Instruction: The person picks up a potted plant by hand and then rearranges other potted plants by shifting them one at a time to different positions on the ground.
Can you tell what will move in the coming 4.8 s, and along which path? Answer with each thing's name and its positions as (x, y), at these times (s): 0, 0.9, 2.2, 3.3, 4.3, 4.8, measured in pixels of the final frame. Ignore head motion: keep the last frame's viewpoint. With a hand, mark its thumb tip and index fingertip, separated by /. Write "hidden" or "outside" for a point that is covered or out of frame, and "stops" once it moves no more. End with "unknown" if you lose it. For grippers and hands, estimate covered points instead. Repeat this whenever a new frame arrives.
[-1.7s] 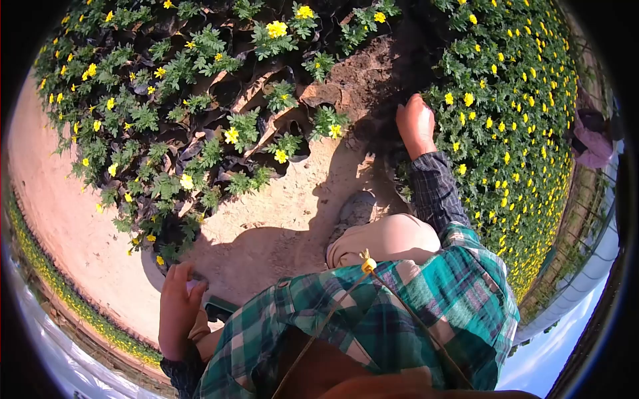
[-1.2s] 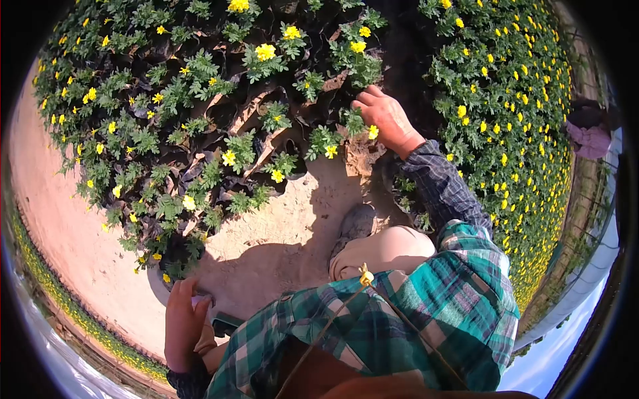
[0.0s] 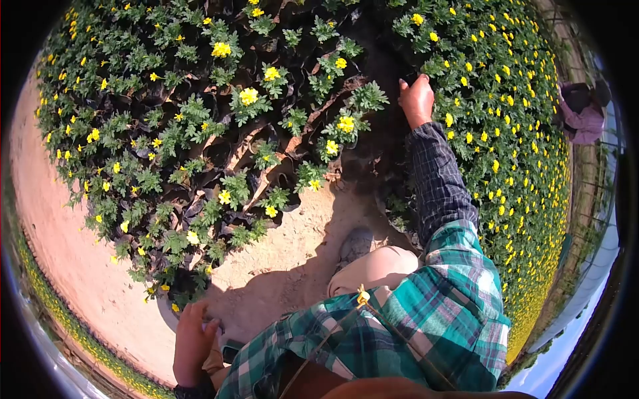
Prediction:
yellow marigold in black grow bag: (412, 28) (408, 30) (380, 27) stops
left hand: (216, 324)/(206, 306) (216, 319)/(206, 304) (207, 316)/(193, 298) (165, 337)/(156, 325) (178, 97)/(182, 93) (188, 93)/(190, 97)
right hand: (403, 84)/(410, 84) (390, 55)/(396, 45) (362, 139)/(363, 133) (354, 132)/(354, 119) (356, 134)/(357, 122) (367, 142)/(366, 129)

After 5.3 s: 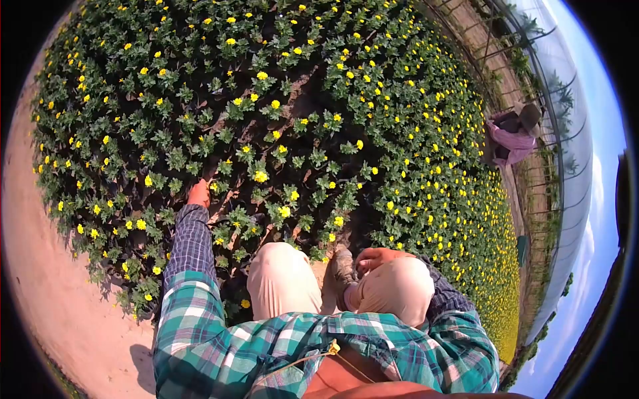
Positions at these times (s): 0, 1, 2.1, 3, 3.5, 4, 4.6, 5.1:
yellow marigold in black grow bag: hidden (334, 81) (335, 78) (313, 94) stops
yellow marigold in black grow bag: hidden hidden hidden (337, 67) (322, 80) (327, 81) stops
yellow marigold in black grow bag: hidden hidden hidden hidden (340, 57) (339, 60) (324, 62) (327, 65)
right hand: (361, 267)/(358, 266) (320, 105)/(323, 101) (324, 95)/(327, 91) (331, 86)/(332, 80) (334, 90)/(329, 87) (339, 72)/(338, 69) (336, 67)/(337, 67) (354, 75)/(353, 75)

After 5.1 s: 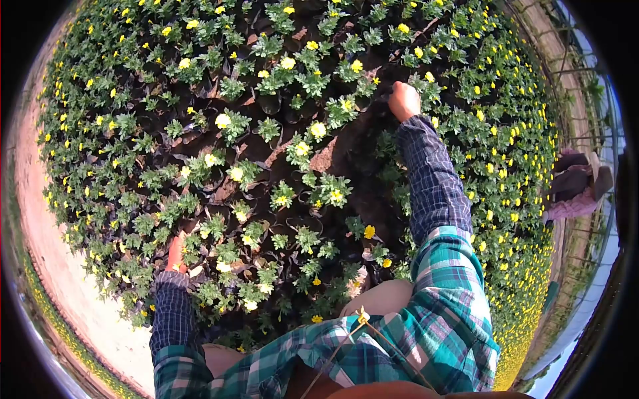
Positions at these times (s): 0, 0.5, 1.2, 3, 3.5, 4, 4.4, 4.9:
bunch of marigolds in black grow bags: hidden hidden (394, 143) (406, 112) (406, 94) (409, 96) (450, 135) (448, 332)
left hand: (181, 232)/(193, 230) (181, 230)/(192, 230) (181, 230)/(193, 232) (179, 231)/(190, 231) (180, 232)/(191, 233) (179, 231)/(189, 233) (190, 247)/(192, 234) (189, 234)/(191, 227)
right hand: (395, 92)/(395, 91) (367, 70)/(364, 67) (379, 167)/(385, 162) (386, 117)/(431, 105) (400, 98)/(412, 87) (409, 99)/(415, 92) (461, 133)/(471, 126) (449, 335)/(461, 333)

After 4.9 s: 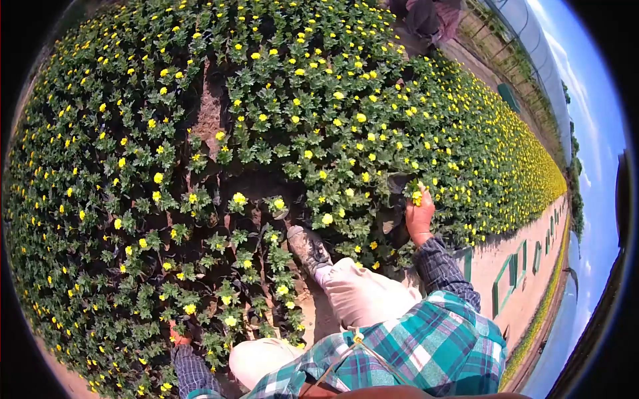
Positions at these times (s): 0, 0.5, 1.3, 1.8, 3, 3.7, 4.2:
bunch of marigolds in black grow bags: (405, 198) (439, 294) (420, 282) hidden hidden hidden hidden
small marigold in black grow bag: hidden hidden hidden hidden (229, 107) (196, 119) (205, 102)
left hand: (182, 322)/(180, 317) (168, 321)/(167, 320) (173, 324)/(167, 316) (178, 319)/(181, 318) stops
right hand: (410, 198)/(416, 185) (451, 287)/(455, 288) (427, 280)/(429, 281) (431, 210)/(437, 207) (232, 124)/(233, 124) (196, 113)/(197, 114) (228, 97)/(229, 97)

